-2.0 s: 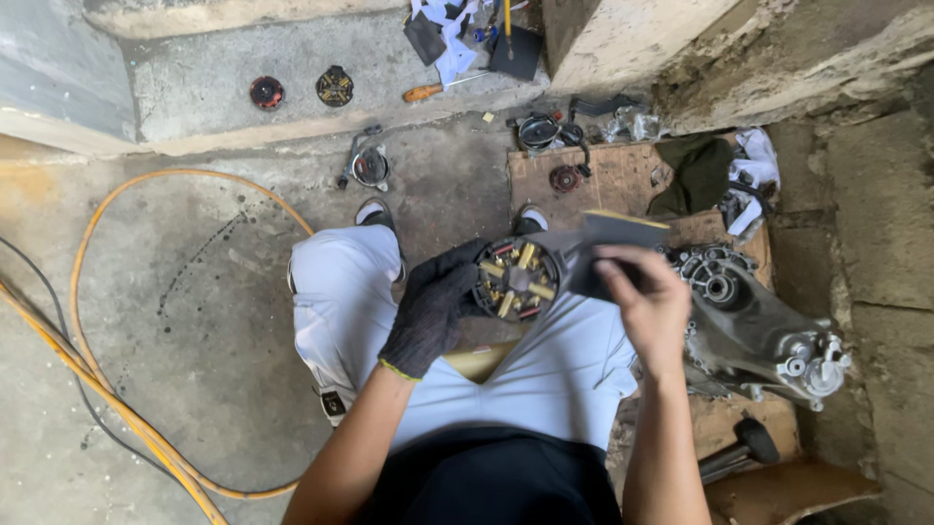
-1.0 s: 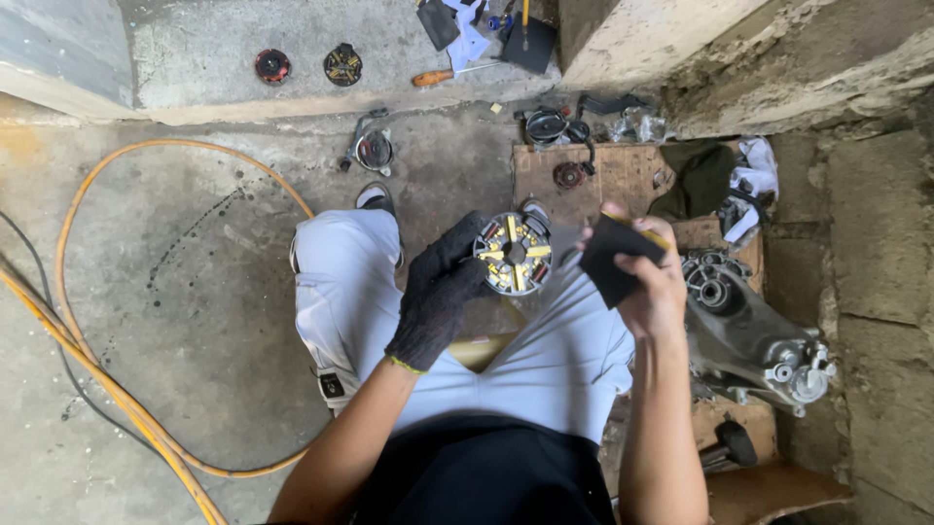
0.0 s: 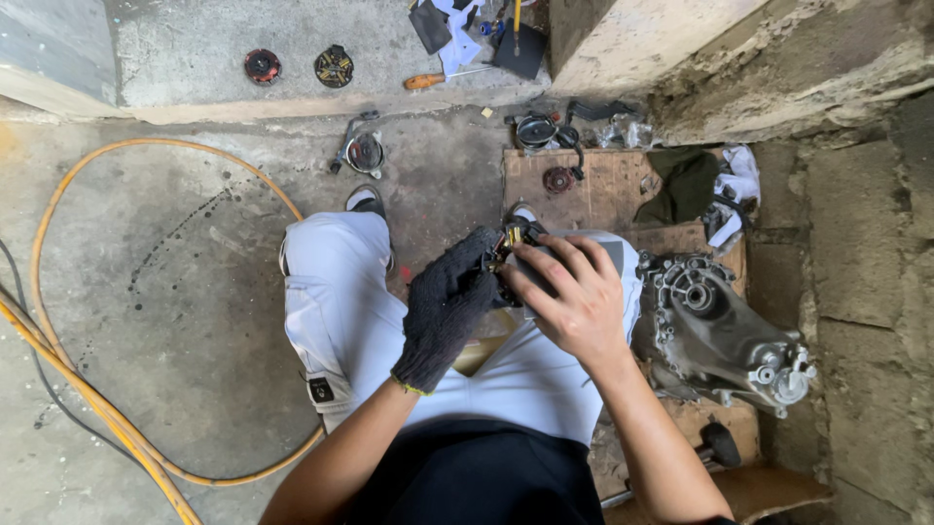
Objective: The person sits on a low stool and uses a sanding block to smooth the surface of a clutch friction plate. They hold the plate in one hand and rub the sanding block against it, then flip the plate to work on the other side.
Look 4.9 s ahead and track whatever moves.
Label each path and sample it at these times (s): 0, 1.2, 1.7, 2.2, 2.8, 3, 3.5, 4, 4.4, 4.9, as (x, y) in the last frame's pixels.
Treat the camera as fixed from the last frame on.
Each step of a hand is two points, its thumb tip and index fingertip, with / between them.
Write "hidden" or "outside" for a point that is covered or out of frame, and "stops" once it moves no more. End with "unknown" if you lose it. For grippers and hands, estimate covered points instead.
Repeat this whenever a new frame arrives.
round black clutch plate with brass parts: (508, 254) (503, 277) (504, 276) (502, 275) (499, 276) (501, 274) (500, 277) (503, 277) (503, 276) (513, 263)
black sanding block: (601, 258) (543, 266) (537, 262) (538, 262) (536, 261) (539, 259) (537, 261) (541, 261) (541, 260) (583, 254)
left hand: (489, 280)/(483, 239) (472, 271)/(477, 251) stops
right hand: (521, 283)/(508, 264) (520, 283)/(521, 266) (514, 280)/(520, 265) (513, 279)/(523, 265) (511, 278)/(519, 265) (514, 277)/(523, 266) (512, 280)/(522, 266) (516, 279)/(525, 268) (516, 279)/(523, 264) (547, 262)/(556, 237)

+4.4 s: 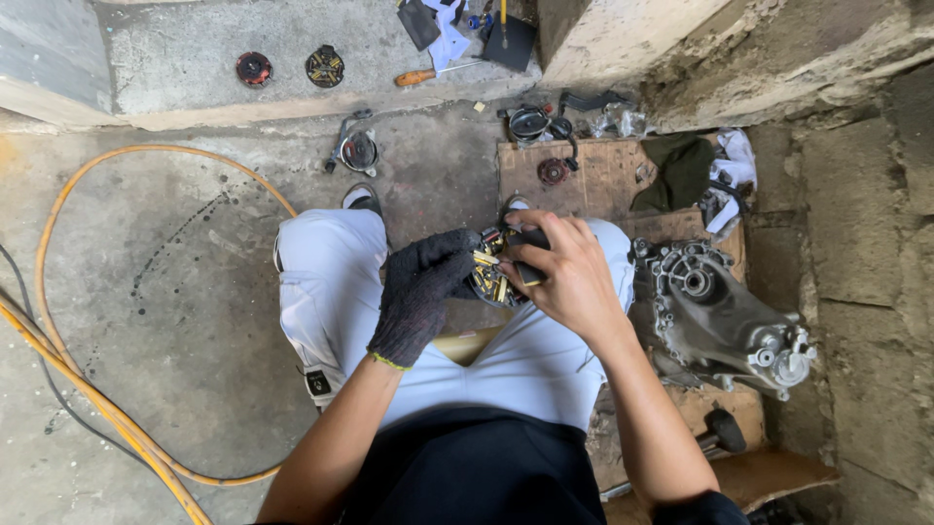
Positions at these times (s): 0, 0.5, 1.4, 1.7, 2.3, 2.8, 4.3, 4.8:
round black clutch plate with brass parts: (493, 268) (502, 255) (518, 262) (514, 259) (516, 263) (511, 277) (489, 229) (489, 228)
black sanding block: (528, 251) (568, 243) (568, 262) (571, 260) (564, 260) (578, 270) (511, 275) (511, 280)
left hand: (462, 259)/(468, 241) (461, 261)/(471, 243) (494, 280)/(510, 261) (482, 283)/(482, 267) (492, 287)/(498, 261) (480, 304)/(486, 283) (475, 283)/(478, 257) (473, 285)/(480, 261)
right hand: (504, 270)/(511, 256) (534, 252)/(542, 228) (537, 259)/(542, 265) (541, 256)/(544, 261) (530, 267)/(538, 256) (541, 267)/(537, 261) (515, 278)/(505, 262) (513, 285)/(511, 268)

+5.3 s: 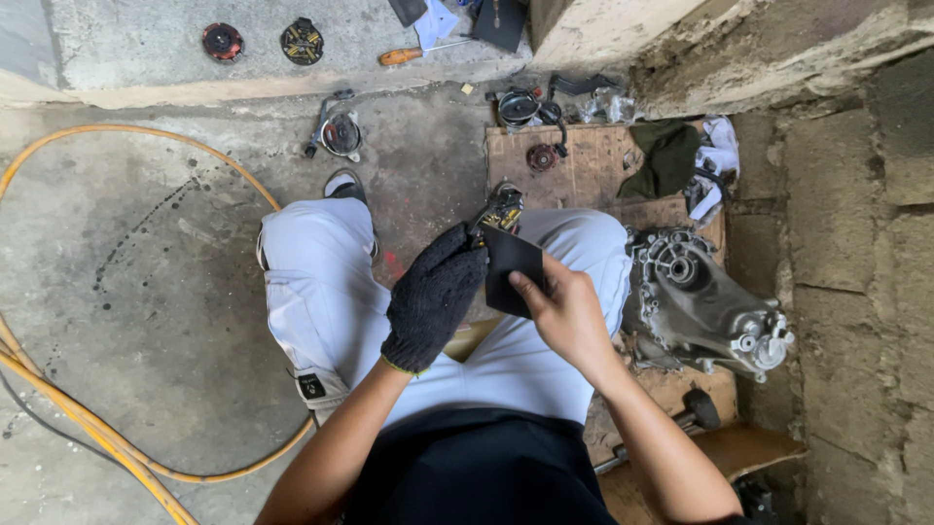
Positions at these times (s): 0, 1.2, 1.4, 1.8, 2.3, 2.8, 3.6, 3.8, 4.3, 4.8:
round black clutch plate with brass parts: (498, 214) (496, 217) (495, 217) (492, 219) (505, 223) (493, 235) stops
black sanding block: (512, 271) (509, 277) (509, 279) (515, 277) (524, 279) (534, 258) (535, 250) stops
left hand: (470, 277)/(478, 252) (470, 274)/(474, 253) (469, 276)/(476, 253) (471, 277)/(475, 258) (483, 290)/(489, 268) (484, 294)/(494, 269) (484, 293)/(495, 267) (482, 294)/(493, 268) stops
right hand: (513, 273)/(512, 254) (512, 277)/(512, 257) (513, 280)/(515, 258) (515, 283)/(514, 263) (516, 295)/(520, 255) (531, 290)/(532, 259) (535, 279)/(537, 259) stops

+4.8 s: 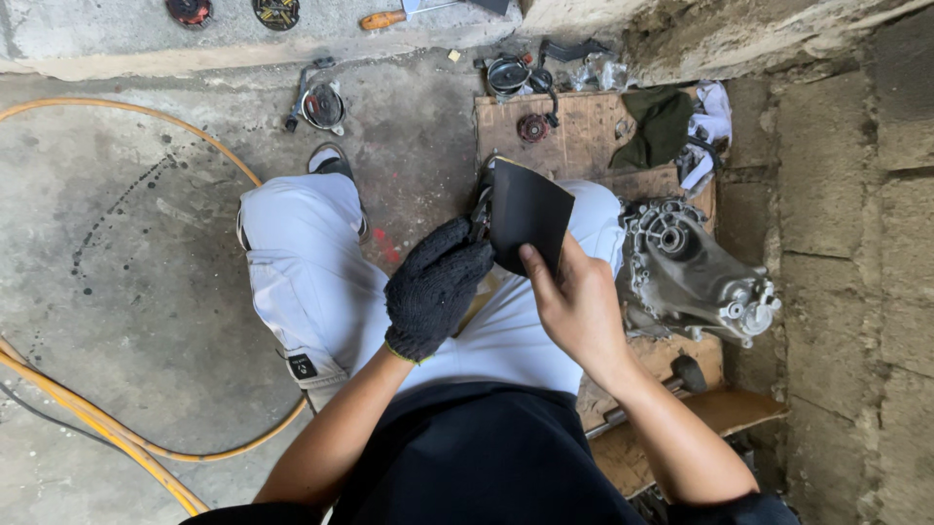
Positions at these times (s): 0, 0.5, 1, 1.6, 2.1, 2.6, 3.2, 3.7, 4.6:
round black clutch plate with brass parts: (483, 211) (489, 214) (486, 212) (482, 216) (485, 217) (484, 219) (498, 201) (488, 216) (498, 197)
black sanding block: (528, 216) (533, 221) (531, 228) (524, 225) (527, 229) (522, 235) (518, 239) (521, 239) (504, 246)
right hand: (525, 252)/(532, 232) (530, 254)/(536, 229) (527, 257)/(533, 235) (521, 259)/(527, 233) (523, 265)/(528, 240) (521, 268)/(527, 239) (522, 271)/(527, 246) (522, 272)/(527, 244) (508, 272)/(513, 247)

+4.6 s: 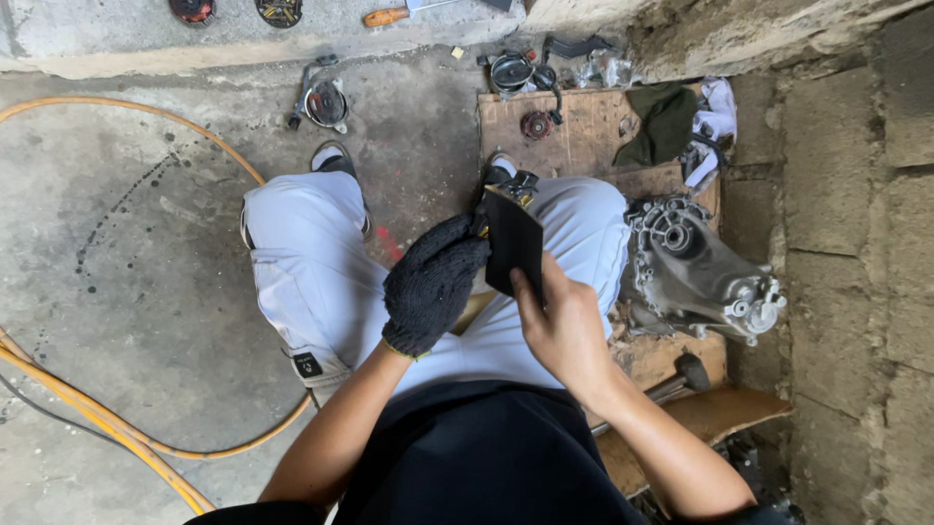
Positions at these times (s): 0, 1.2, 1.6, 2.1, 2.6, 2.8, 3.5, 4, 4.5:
round black clutch plate with brass parts: (508, 195) (512, 195) (512, 196) (516, 192) (517, 192) (517, 193) (525, 192) (527, 188) (499, 222)
black sanding block: (514, 245) (520, 243) (522, 240) (521, 240) (521, 236) (516, 238) (526, 238) (528, 235) (622, 230)
left hand: (466, 260)/(482, 241) (474, 264)/(488, 244) (477, 259)/(490, 241) (475, 258)/(489, 238) (477, 258)/(491, 240) (474, 255)/(488, 237) (481, 258)/(497, 240) (482, 258)/(497, 237) (458, 244)/(458, 223)
right hand: (518, 271)/(523, 246) (524, 272)/(529, 248) (524, 272)/(531, 240) (526, 272)/(531, 250) (527, 268)/(532, 243) (525, 267)/(530, 251) (532, 267)/(537, 247) (536, 266)/(539, 245) (611, 257)/(622, 237)

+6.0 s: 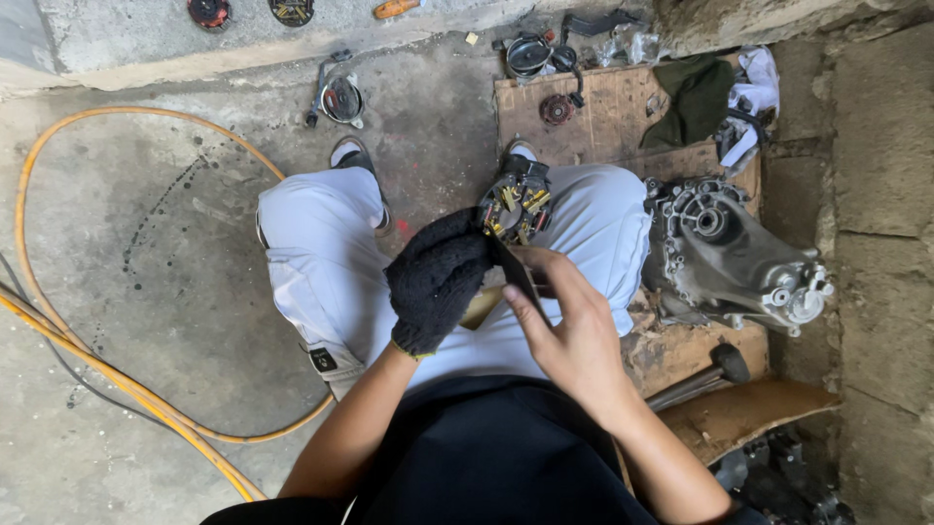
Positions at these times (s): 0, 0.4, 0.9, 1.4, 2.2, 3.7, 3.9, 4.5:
black sanding block: (518, 277) (538, 278) (534, 286) (532, 284) (513, 273) (522, 262) stops
left hand: (477, 261)/(483, 243) (494, 271)/(500, 250) (492, 262)/(502, 242) (489, 257)/(499, 241) (475, 254)/(482, 233) stops
right hand: (512, 287)/(526, 251) (535, 286)/(528, 247) (538, 295)/(531, 261) (538, 291)/(526, 253) (523, 286)/(511, 246) (531, 270)/(521, 234) (529, 268)/(522, 235) (524, 267)/(520, 233)

